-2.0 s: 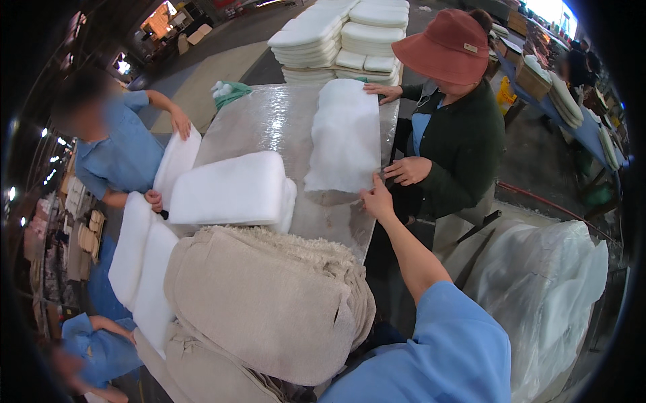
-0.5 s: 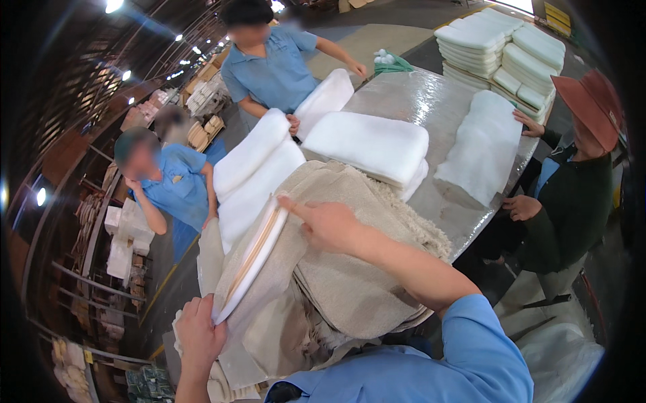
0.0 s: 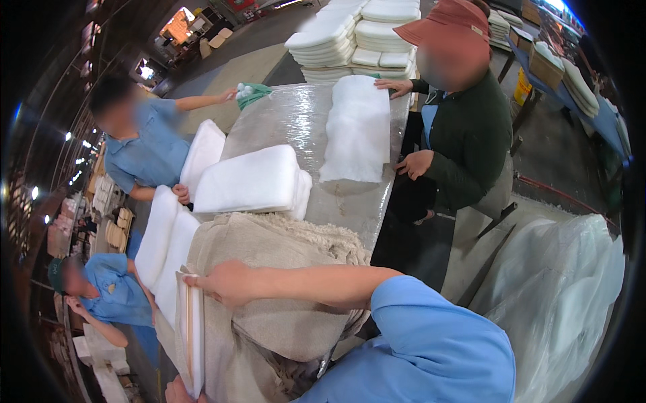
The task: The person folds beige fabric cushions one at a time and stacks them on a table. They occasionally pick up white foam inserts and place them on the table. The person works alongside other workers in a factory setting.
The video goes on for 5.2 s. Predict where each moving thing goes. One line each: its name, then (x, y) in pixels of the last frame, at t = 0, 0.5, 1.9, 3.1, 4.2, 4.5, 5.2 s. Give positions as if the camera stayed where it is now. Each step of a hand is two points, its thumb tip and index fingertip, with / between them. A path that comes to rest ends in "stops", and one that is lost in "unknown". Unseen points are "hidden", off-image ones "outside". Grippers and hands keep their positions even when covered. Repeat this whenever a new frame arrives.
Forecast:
beige cushion with exposed white foam and board: (197, 338) (192, 338) outside outside outside outside outside
small white wad: hidden hidden hidden hidden outside (203, 397) hidden
left hand: (199, 394)/(180, 375) (203, 392)/(183, 378) outside outside outside (201, 398)/(199, 395) (192, 400)/(189, 396)
right hand: (219, 295)/(189, 275) (221, 320)/(199, 305) outside outside (243, 402)/(249, 395) (236, 397)/(242, 393) outside

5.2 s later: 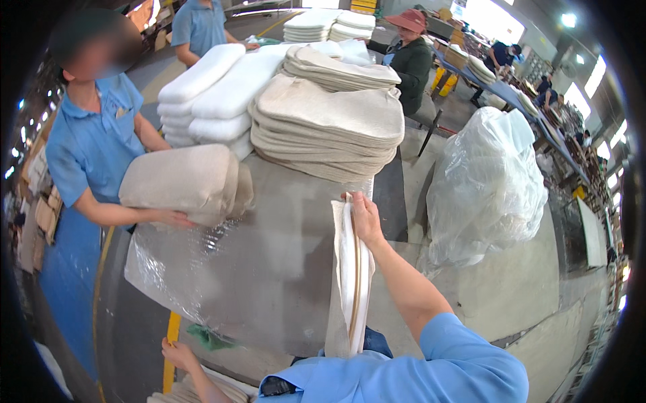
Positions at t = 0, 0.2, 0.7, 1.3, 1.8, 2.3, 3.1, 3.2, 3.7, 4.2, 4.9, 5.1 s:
beige cushion with exposed white foam and board: (350, 279) (350, 280) (340, 282) (343, 276) (347, 256) (349, 254) (343, 261) (343, 263) (355, 275) (355, 268) (353, 248) (352, 251)
left hand: (173, 337)/(166, 334) (231, 280)/(226, 269) (328, 208)/(325, 214) (329, 207)/(329, 207) (332, 213)/(334, 213) (340, 214)/(338, 213) (327, 210)/(327, 203) (327, 209)/(328, 202) (347, 208)/(344, 200) (343, 211)/(341, 206) (348, 221)/(346, 218) (348, 221)/(345, 216)
right hand: (353, 191)/(341, 195) (346, 197)/(340, 196) (332, 202)/(334, 203) (336, 203)/(334, 200) (339, 209)/(341, 209) (343, 212)/(347, 199) (332, 204)/(335, 202) (333, 202)/(336, 202) (352, 202)/(352, 200) (347, 210)/(349, 206) (345, 223)/(350, 219) (347, 220)/(350, 218)

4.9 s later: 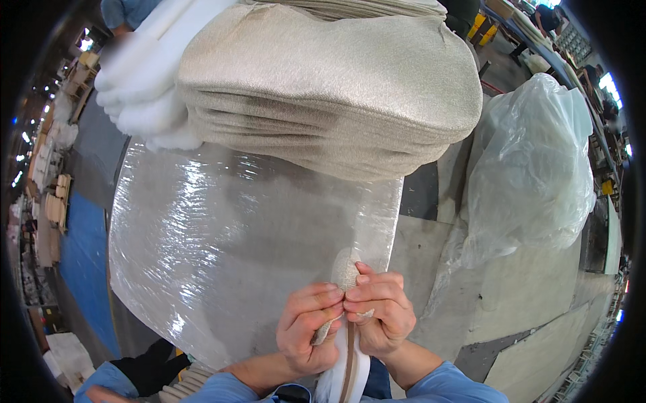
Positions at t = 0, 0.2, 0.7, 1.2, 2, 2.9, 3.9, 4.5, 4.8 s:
beige cushion with exposed white foam and board: (345, 353) (345, 354) (343, 336) (347, 332) (345, 346) (334, 352) (317, 376) (316, 372) (306, 369)
left hand: (343, 314)/(339, 306) (344, 305)/(339, 297) (252, 253)/(307, 234) (337, 197)/(349, 166) (333, 285)/(340, 272) (339, 227)/(361, 249) outside/(289, 391) (302, 293)/(285, 250) (283, 263)/(292, 242)
right hand: (339, 310)/(347, 305) (344, 302)/(350, 298) (430, 242)/(392, 225) (404, 230)/(362, 169) (348, 277)/(347, 273) (347, 290)/(344, 281) (388, 248)/(347, 240) (330, 286)/(324, 274) (310, 278)/(311, 274)

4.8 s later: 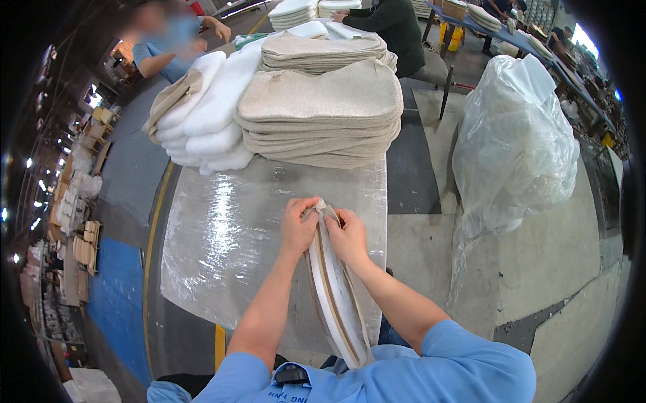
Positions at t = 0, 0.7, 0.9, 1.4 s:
beige cushion with exposed white foam and board: (334, 290) (327, 278) (331, 272) (325, 260)
left hand: (310, 214)/(315, 201) (311, 207)/(312, 209) (312, 207)/(314, 210) (307, 214)/(312, 219)
right hand: (328, 217)/(329, 218) (320, 217)/(327, 223) (315, 218)/(327, 222) (308, 234)/(321, 229)

